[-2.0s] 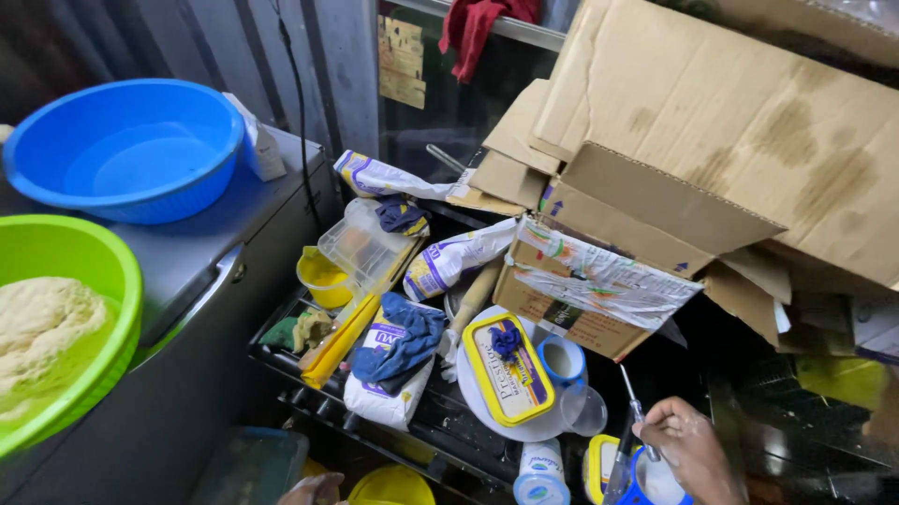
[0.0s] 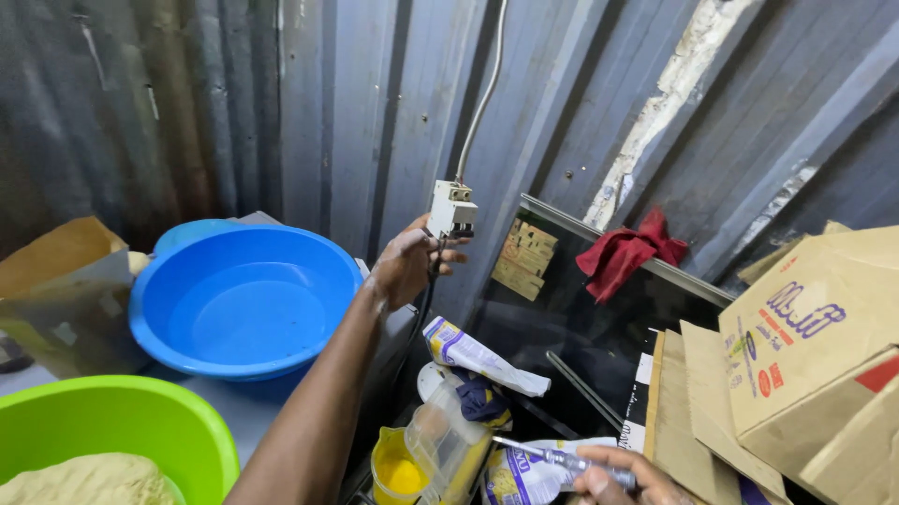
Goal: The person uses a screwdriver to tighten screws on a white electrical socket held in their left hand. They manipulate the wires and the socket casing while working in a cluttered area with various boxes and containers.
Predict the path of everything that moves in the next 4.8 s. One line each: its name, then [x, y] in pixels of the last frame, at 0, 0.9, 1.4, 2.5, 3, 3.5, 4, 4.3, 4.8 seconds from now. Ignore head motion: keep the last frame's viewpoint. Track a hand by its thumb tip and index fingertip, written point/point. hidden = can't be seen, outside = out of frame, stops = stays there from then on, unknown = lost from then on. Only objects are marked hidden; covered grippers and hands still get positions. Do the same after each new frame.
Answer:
clear-handled tester screwdriver: [562, 459] [505, 229] [494, 222] [500, 221] [512, 216] [508, 214] [507, 217] [508, 225] [509, 228]
white circuit breaker (socket): [451, 210] [454, 227] [448, 228] [449, 231] [451, 229] [449, 232] stops
plain black cable: [426, 302] [428, 312] [426, 313] [424, 316] stops
left hand: [436, 238]/[448, 215] [435, 240]/[450, 243] [431, 242]/[445, 242] [432, 241]/[446, 239] [434, 240]/[448, 237] [433, 241]/[449, 240] [431, 243]/[445, 240] stops
right hand: [582, 464]/[579, 435] [512, 235]/[519, 223] [498, 230]/[504, 210] [507, 217]/[516, 227] [507, 228]/[528, 204] [496, 228]/[520, 200] [502, 225]/[518, 210] [516, 229]/[520, 217] [514, 226]/[527, 235]

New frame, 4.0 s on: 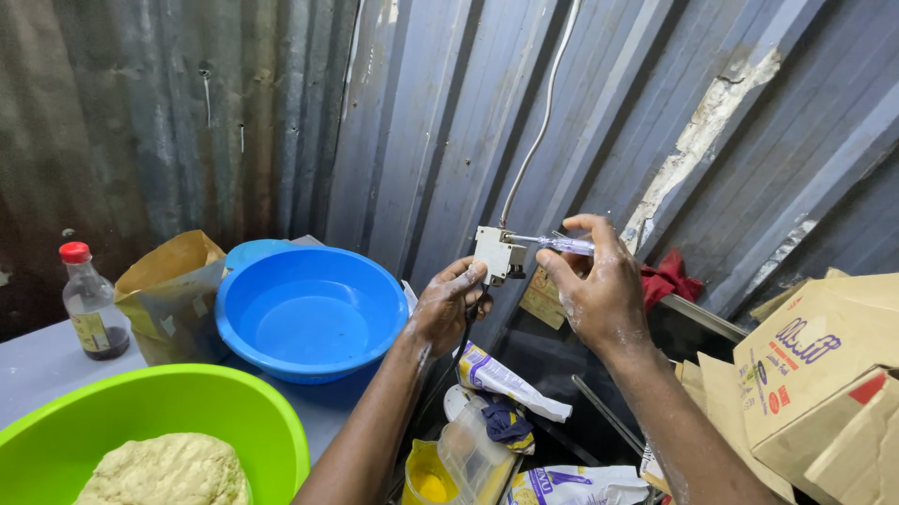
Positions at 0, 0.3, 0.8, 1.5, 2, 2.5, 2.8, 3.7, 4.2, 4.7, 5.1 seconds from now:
clear-handled tester screwdriver: [555, 243] [557, 249] [555, 252] [541, 273] [497, 400] [460, 437] [455, 449] [450, 489] outside [464, 496] [464, 493]
white circuit breaker (socket): [496, 254] [494, 254] [492, 254] [468, 283] [415, 362] [399, 403] [401, 414] [399, 454] [398, 470] stops
plain black cable: [466, 331] [464, 331] [464, 331] [438, 365] [402, 435] [386, 473] [387, 490] outside outside outside outside
left hand: [484, 263]/[492, 262] [480, 261]/[490, 261] [478, 261]/[488, 261] [452, 292]/[463, 290] [399, 375]/[413, 390] [382, 420]/[400, 426] [386, 431]/[401, 447] [383, 471]/[395, 489] [383, 486]/[402, 499] [383, 483]/[409, 492] [385, 482]/[414, 488]
right hand: [551, 248]/[564, 237] [563, 251]/[566, 243] [560, 250]/[569, 259] [548, 283]/[549, 266] [507, 400]/[506, 398] [466, 441]/[467, 432] [464, 453]/[458, 443] [457, 471]/[466, 488] [451, 504]/outside [460, 494]/[468, 501] [458, 490]/[468, 494]

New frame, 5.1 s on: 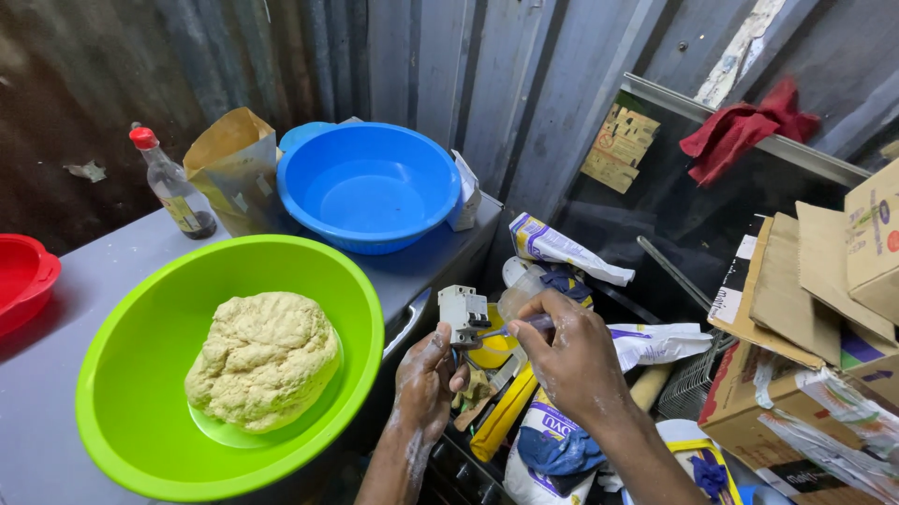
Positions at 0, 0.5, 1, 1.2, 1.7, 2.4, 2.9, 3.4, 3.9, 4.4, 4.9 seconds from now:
clear-handled tester screwdriver: [517, 327] [507, 334] [515, 329] [508, 331] [501, 330] [508, 321] [531, 352] [549, 376] [462, 452] outside outside
white circuit breaker (socket): [461, 313] [462, 319] [465, 318] [463, 317] [460, 318] [459, 351] [431, 330] [403, 407] [344, 483] [327, 493] outside
plain black cable: [452, 366] [455, 371] [454, 370] [452, 370] [448, 372] [447, 405] [442, 388] [488, 389] hidden hidden hidden
left hand: [446, 323]/[473, 329] [448, 328]/[472, 337] [450, 324]/[473, 336] [447, 323]/[472, 341] [443, 325]/[470, 340] [444, 354]/[470, 369] [432, 345]/[443, 370] [409, 423]/[429, 436] [345, 502]/[362, 498] [335, 503]/outside outside
right hand: [511, 324]/[521, 328] [507, 328]/[516, 338] [513, 327]/[522, 318] [509, 318]/[525, 333] [507, 323]/[512, 330] [497, 330]/[500, 302] [439, 425]/[439, 420] [528, 375]/[524, 371] [443, 451]/[441, 449] outside/[469, 503] outside

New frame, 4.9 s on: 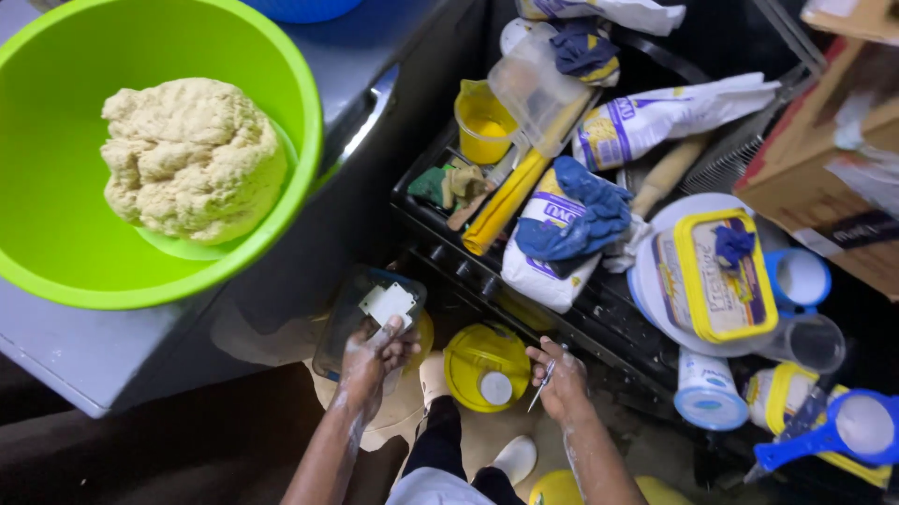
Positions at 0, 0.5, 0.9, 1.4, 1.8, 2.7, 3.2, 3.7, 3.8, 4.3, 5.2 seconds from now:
clear-handled tester screwdriver: [545, 379] outside outside outside outside outside outside outside outside outside outside
white circuit breaker (socket): [389, 306] [571, 347] outside outside outside outside outside outside outside outside outside
left hand: [398, 317]/[404, 322] [581, 375]/[578, 360] outside outside outside outside outside outside outside outside outside
right hand: [543, 343]/[541, 339] [699, 489]/[690, 482] outside outside outside outside outside outside outside outside outside

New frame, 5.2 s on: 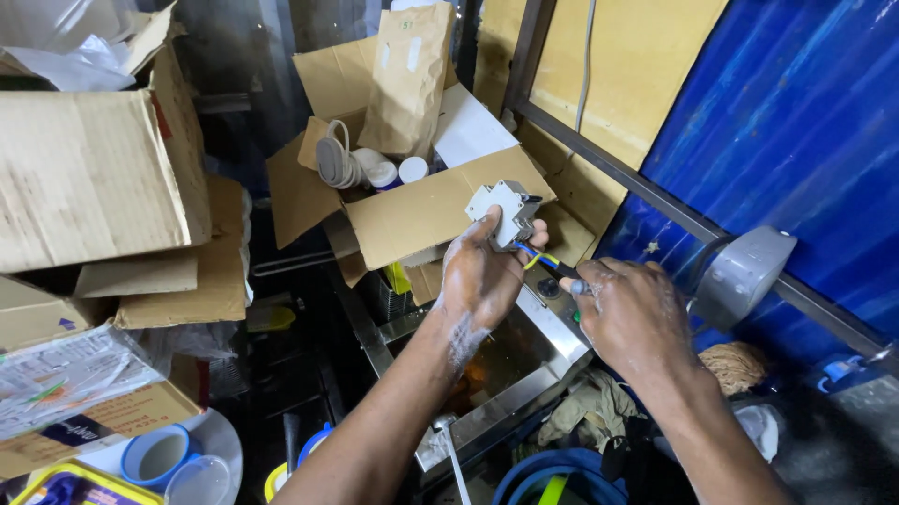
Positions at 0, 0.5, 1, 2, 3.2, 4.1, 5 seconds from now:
clear-handled tester screwdriver: [577, 288] [568, 282] [562, 282] [567, 282] [580, 263] [594, 248] [603, 250]
white circuit breaker (socket): [504, 213] [493, 212] [494, 219] [508, 204] [530, 205] [500, 217] [540, 219]
black power cable with coloured wire ends: [570, 272] [564, 267] [556, 265] [677, 283] [674, 283] [670, 260] [684, 255]
left hand: [498, 206]/[516, 210] [490, 207]/[503, 201] [489, 213]/[510, 209] [500, 195]/[514, 192] [534, 201]/[531, 206] [511, 205]/[502, 226] [534, 190]/[536, 210]
right hand: [579, 293]/[575, 280] [572, 287]/[572, 283] [566, 285]/[568, 288] [550, 272]/[545, 255] [556, 236]/[564, 239] [552, 246]/[548, 243] [563, 238]/[555, 240]

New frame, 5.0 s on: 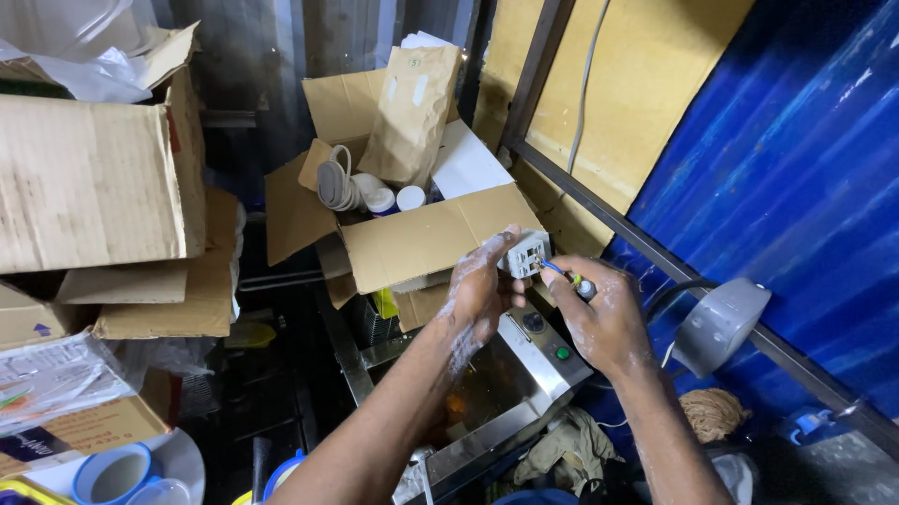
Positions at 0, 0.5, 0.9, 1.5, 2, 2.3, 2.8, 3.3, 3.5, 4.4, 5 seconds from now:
clear-handled tester screwdriver: [584, 289] [575, 288] [610, 291] [589, 274] [572, 286] [583, 286] [585, 312] [608, 331] [631, 328] [631, 280] [620, 288]
white circuit breaker (socket): [525, 254] [535, 248] [540, 245] [526, 229] [523, 229] [526, 233] [526, 238] [522, 236] [523, 237] [547, 250] [549, 256]
black power cable with coloured wire ends: [660, 299] [662, 296] [669, 286] [668, 289] [655, 295] [654, 294] [654, 290] [590, 315] [604, 305] [589, 297] [581, 301]
left hand: [522, 225]/[522, 245] [535, 226]/[533, 242] [540, 222]/[539, 240] [538, 223]/[506, 222] [527, 239]/[508, 225] [532, 241]/[531, 258] [523, 247]/[530, 256] [511, 247]/[531, 262] [510, 249]/[530, 266] [526, 266]/[550, 269] [525, 267]/[551, 270]
right hand: [547, 274]/[539, 276] [552, 269]/[556, 267] [568, 269]/[575, 267] [558, 267]/[562, 263] [541, 272]/[542, 269] [537, 277]/[543, 273] [557, 310]/[545, 279] [622, 300]/[605, 317] [641, 296]/[632, 324] [636, 286]/[634, 272] [618, 283]/[634, 278]

